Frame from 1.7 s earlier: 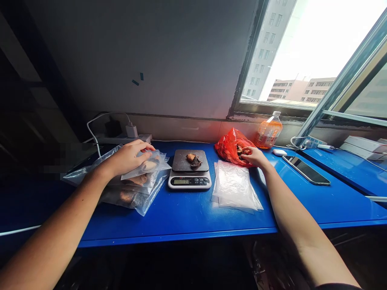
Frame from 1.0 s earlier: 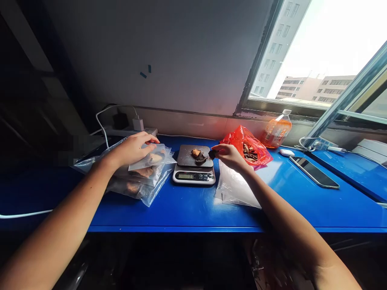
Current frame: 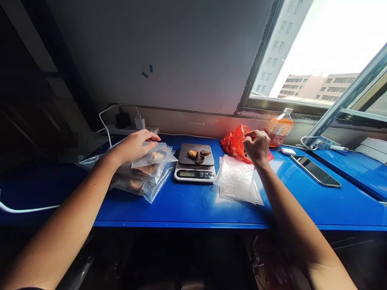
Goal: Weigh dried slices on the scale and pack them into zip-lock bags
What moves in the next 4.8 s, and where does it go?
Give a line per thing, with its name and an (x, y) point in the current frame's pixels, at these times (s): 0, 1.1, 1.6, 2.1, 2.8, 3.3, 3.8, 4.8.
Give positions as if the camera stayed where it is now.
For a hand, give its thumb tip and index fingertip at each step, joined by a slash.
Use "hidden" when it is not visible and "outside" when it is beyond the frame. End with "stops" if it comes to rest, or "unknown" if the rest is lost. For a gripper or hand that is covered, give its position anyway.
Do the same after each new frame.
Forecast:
right hand: (249, 139)/(243, 138) (207, 155)/(202, 152) unknown

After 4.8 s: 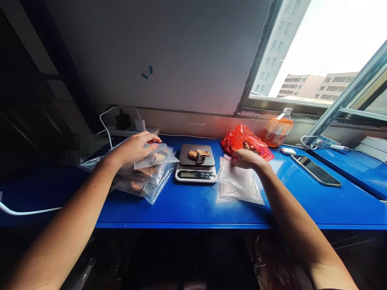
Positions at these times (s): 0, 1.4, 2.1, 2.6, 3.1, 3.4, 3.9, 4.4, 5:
brown dried slice: (203, 153) (217, 145) hidden hidden hidden hidden hidden hidden hidden
pale-edged dried slice: hidden hidden hidden (252, 144) (211, 151) (205, 154) stops
right hand: (234, 163)/(236, 165) (219, 144)/(219, 146) (244, 153)/(242, 154) (253, 144)/(249, 144) (216, 149)/(213, 150) (215, 150)/(207, 142) (234, 162)/(234, 162) (225, 154)/(220, 154) (209, 157)/(203, 150)

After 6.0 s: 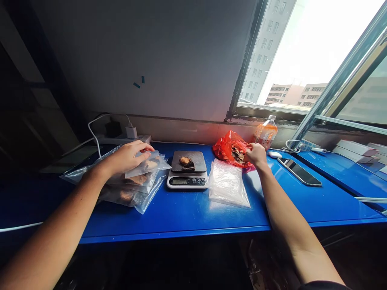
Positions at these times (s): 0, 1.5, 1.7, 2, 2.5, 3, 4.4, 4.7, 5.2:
dark triangular dried slice: hidden hidden hidden hidden hidden hidden (211, 151) (198, 161) (198, 161)

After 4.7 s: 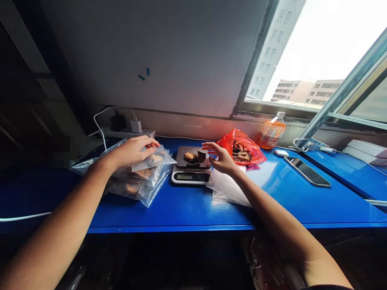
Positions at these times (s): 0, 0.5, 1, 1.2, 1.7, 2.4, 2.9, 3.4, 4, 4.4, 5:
dark triangular dried slice: (202, 156) (202, 156) (202, 156) (202, 156) (202, 156) (202, 156) (201, 153) (180, 135) (160, 139) (209, 149) hidden
long brown dried slice: hidden hidden hidden hidden hidden (250, 148) (250, 144) (204, 157) stops
left hand: (156, 150)/(158, 148) (157, 150)/(160, 148) (158, 151)/(160, 149) (158, 151)/(160, 150) (158, 150)/(160, 149) (201, 145)/(198, 146) (204, 151)/(202, 151) (181, 135)/(181, 134) (160, 141)/(161, 137) (206, 146)/(210, 147) (199, 151)/(199, 151)

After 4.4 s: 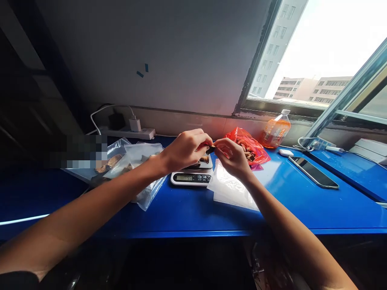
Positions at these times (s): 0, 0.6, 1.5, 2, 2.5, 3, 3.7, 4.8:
red plastic bag of dried slices: (247, 148) (247, 148) (247, 148) (245, 148) (243, 148) stops
long brown dried slice: (204, 160) (203, 158) (255, 134) hidden hidden hidden hidden hidden
left hand: (207, 146)/(212, 147) (200, 151)/(201, 151) (252, 141)/(250, 134) (236, 158)/(238, 157) (235, 150)/(234, 149) (229, 148)/(228, 149) (226, 150)/(225, 148) (229, 156)/(227, 153)
right hand: (214, 151)/(213, 148) (252, 142)/(252, 141) (259, 142)/(255, 141) (248, 146)/(246, 147) (245, 146)/(240, 146) (243, 147)/(239, 146) (249, 145)/(244, 144) (236, 148)/(234, 149)

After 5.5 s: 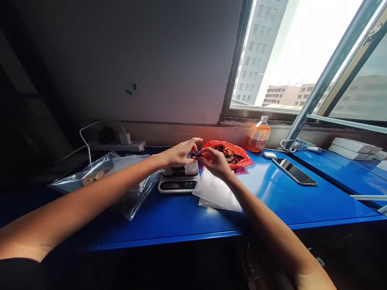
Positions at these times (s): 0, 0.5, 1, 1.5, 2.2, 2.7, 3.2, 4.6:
dark-rimmed dried slice: (195, 155) (190, 165) stops
left hand: (195, 161)/(202, 144) (155, 169)/(156, 163) (154, 172)/(157, 169) (154, 172)/(157, 169) (173, 176)/(176, 175) (166, 166)/(165, 169) (152, 170)/(157, 168) (155, 172)/(158, 170)
right hand: (199, 159)/(198, 156) (203, 154)/(203, 155) (218, 173)/(215, 168) (221, 171)/(217, 166) (233, 156)/(229, 154) (226, 155)/(224, 159) (216, 156)/(216, 159) (229, 157)/(226, 158)

